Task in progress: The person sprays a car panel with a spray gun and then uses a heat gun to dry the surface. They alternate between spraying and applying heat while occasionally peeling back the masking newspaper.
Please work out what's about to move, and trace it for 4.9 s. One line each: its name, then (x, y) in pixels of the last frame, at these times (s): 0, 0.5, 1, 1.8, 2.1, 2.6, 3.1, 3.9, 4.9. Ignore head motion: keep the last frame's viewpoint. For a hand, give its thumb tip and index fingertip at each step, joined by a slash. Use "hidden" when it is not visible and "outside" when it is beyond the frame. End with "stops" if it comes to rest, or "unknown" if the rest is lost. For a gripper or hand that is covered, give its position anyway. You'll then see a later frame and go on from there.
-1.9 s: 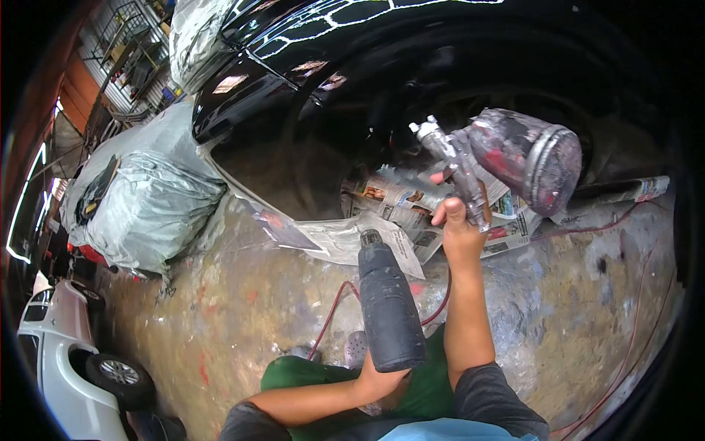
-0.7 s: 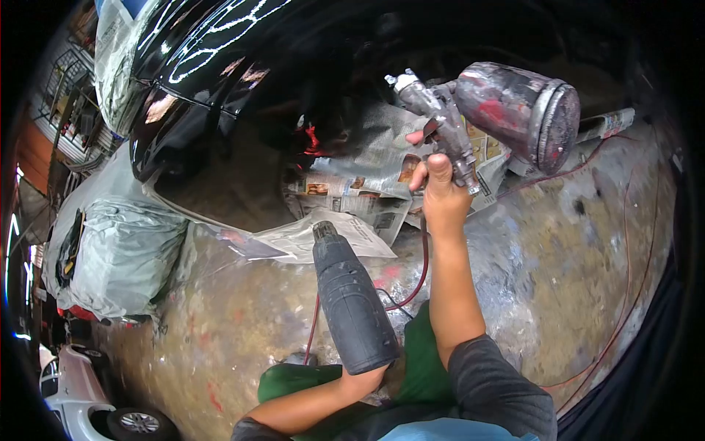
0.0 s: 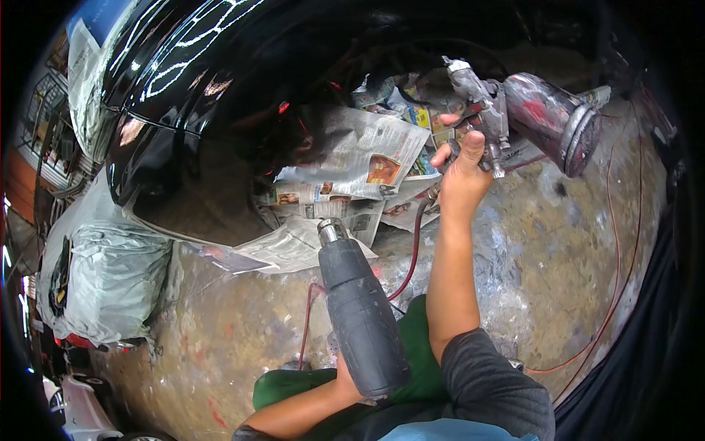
paint-stained metal spray gun with cup: (518, 117) (439, 105) (345, 123) (408, 105) (433, 101) (483, 92) (517, 88) (579, 185) (561, 95)
dark gray heat gun: (360, 311) (352, 315) (331, 316) (334, 316) (353, 313) (386, 304) (401, 304) (461, 226) (388, 312)
left hand: (353, 341)/(379, 335) (345, 338)/(374, 333) (347, 362)/(373, 348) (374, 367)/(385, 344) (369, 354)/(386, 345) (403, 353)/(397, 325) (409, 351)/(402, 326) (472, 300)/(466, 267) (400, 356)/(399, 331)
right hand: (483, 131)/(458, 117) (393, 141)/(389, 118) (312, 190)/(316, 157) (359, 152)/(363, 124) (386, 139)/(387, 117) (444, 118)/(429, 106) (486, 103)/(463, 100) (558, 194)/(545, 180) (560, 106)/(533, 101)

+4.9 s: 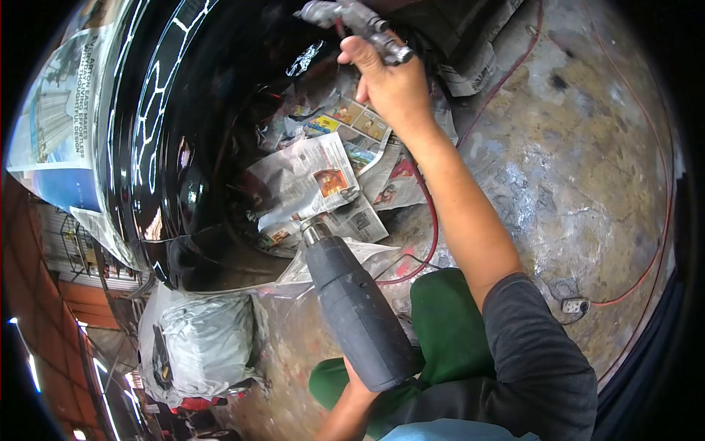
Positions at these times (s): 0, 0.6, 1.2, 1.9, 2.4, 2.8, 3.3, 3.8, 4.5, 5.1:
paint-stained metal spray gun with cup: (358, 22) (287, 58) (287, 55) (240, 122) (224, 167) (233, 129) (270, 72) (335, 16) (269, 191) (499, 178)
dark gray heat gun: (356, 306) (365, 312) (367, 318) (343, 330) (339, 335) (333, 345) (341, 345) (329, 355) (318, 357) (341, 256)
left hand: (375, 343)/(374, 320) (385, 347)/(386, 324) (366, 351)/(384, 332) (360, 354)/(365, 339) (357, 359)/(363, 345) (373, 363)/(367, 357) (382, 367)/(376, 361) (369, 372)/(361, 364) (359, 368)/(351, 363) (381, 316)/(346, 278)
right hand: (346, 45)/(349, 53) (282, 100)/(294, 94) (276, 104)/(296, 90) (247, 166)/(264, 145) (239, 214)/(252, 182) (241, 170)/(255, 152) (266, 112)/(281, 108) (316, 47)/(324, 53) (302, 239)/(298, 216) (490, 203)/(499, 205)

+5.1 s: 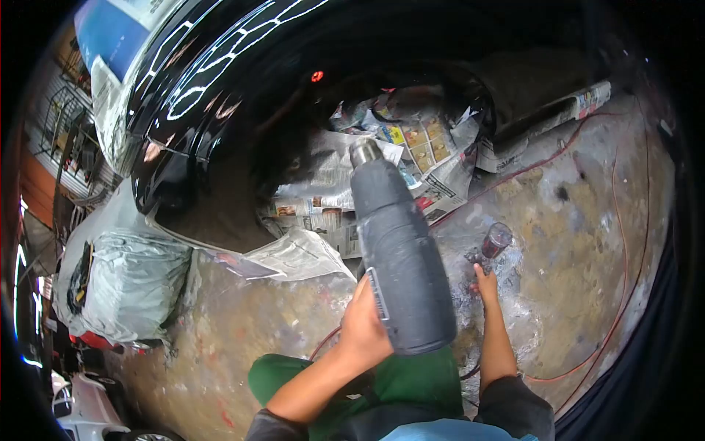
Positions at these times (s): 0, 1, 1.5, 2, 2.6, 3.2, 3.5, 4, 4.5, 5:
dark gray heat gun: (401, 251) (500, 172) (411, 186) (211, 259) (104, 250) (117, 288) (117, 246) (68, 219) (56, 205) hidden
left hand: (416, 316)/(398, 272) (475, 236)/(469, 198) (377, 271)/(368, 222) (220, 312)/(214, 287) (99, 304)/(112, 285) (115, 313)/(133, 315) (100, 292)/(133, 267) (49, 254)/(73, 240) (40, 229)/(57, 214) unknown
right hand: (476, 263)/(479, 269) (477, 244)/(481, 246) (440, 291)/(457, 286) (448, 421)/(468, 403) outside outside outside outside outside unknown

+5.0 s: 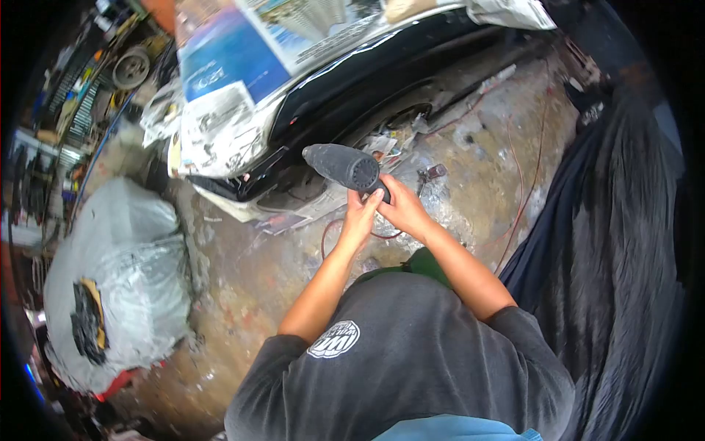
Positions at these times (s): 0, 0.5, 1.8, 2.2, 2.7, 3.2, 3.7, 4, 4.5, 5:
dark gray heat gun: (344, 168) (433, 77) (537, 78) (538, 88) (527, 85) (537, 95) (547, 105) (550, 104) (554, 102) (560, 103)
strip of white masking tape: hidden hidden hidden hidden hidden hidden (500, 26) (495, 24) (490, 22) (544, 36)
left hand: (378, 190)/(368, 176) (393, 243)/(388, 238) (484, 212)/(471, 199) (479, 205)/(471, 193) (473, 186)/(467, 184) (505, 50)/(503, 51) (500, 28)/(501, 29) (495, 27)/(496, 27) (490, 23)/(490, 23) (550, 52)/(549, 52)
right hand: (377, 202)/(376, 177) (440, 123)/(445, 108) (539, 95)/(539, 93) (536, 100)/(535, 99) (532, 100)/(533, 97) (543, 107)/(543, 106) (556, 117)/(555, 115) (560, 116)/(558, 114) (564, 114)/(563, 112) (568, 117)/(566, 115)

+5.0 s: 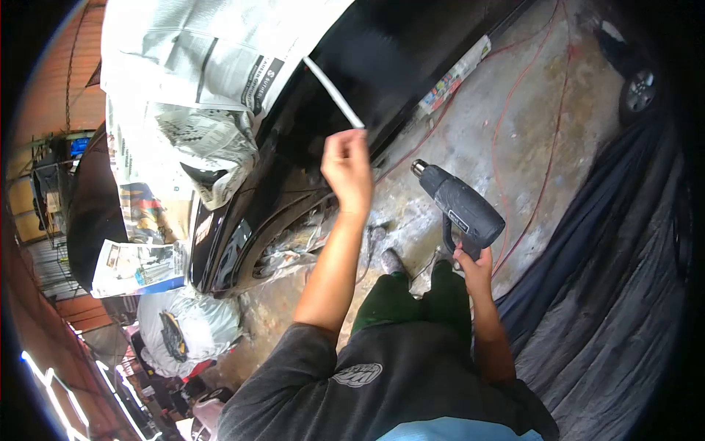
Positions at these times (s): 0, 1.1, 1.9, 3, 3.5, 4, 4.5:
dark gray heat gun: (460, 207) (425, 217) (404, 167) (444, 147) (449, 143) (404, 183) (370, 217)
strip of white masking tape: (334, 93) (169, 16) outside hidden hidden hidden hidden
left hand: (361, 133)/(359, 136) (130, 25)/(128, 24) outside/(122, 0) (363, 352)/(363, 360) (376, 328)/(379, 325) (362, 278)/(358, 272) (342, 268)/(340, 265)
right hand: (457, 251)/(465, 238) (431, 273)/(440, 251) (403, 212)/(411, 194) (436, 165)/(441, 165) (443, 154)/(445, 155) (403, 194)/(406, 193) (379, 232)/(382, 226)

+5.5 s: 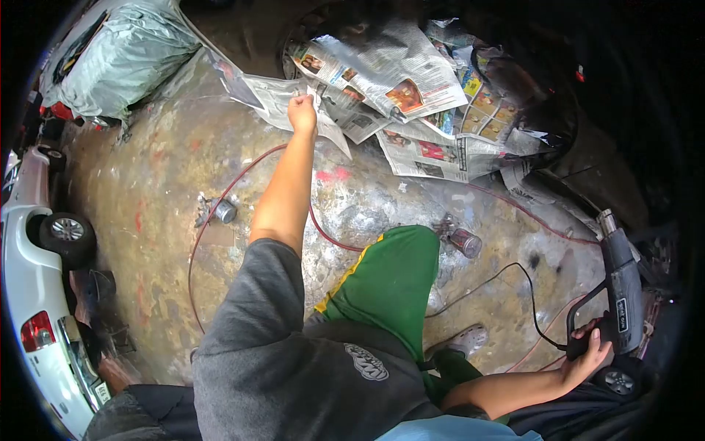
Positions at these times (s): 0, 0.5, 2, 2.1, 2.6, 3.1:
dark gray heat gun: (620, 289) (633, 300) (619, 300) (601, 281) (623, 285) (605, 278)
black-and-white masking newspaper sheet: (295, 110) (280, 120) (258, 133) stops
left hand: (311, 94)/(310, 98) (256, 125)/(254, 128) (347, 148)/(344, 138) (389, 200)/(389, 185) (432, 303)/(440, 294) (410, 308)/(425, 296)
right hand: (595, 330)/(603, 318) (605, 334)/(609, 323) (590, 327)/(595, 327) (572, 316)/(583, 313) (598, 311)/(607, 306) (580, 306)/(595, 297)

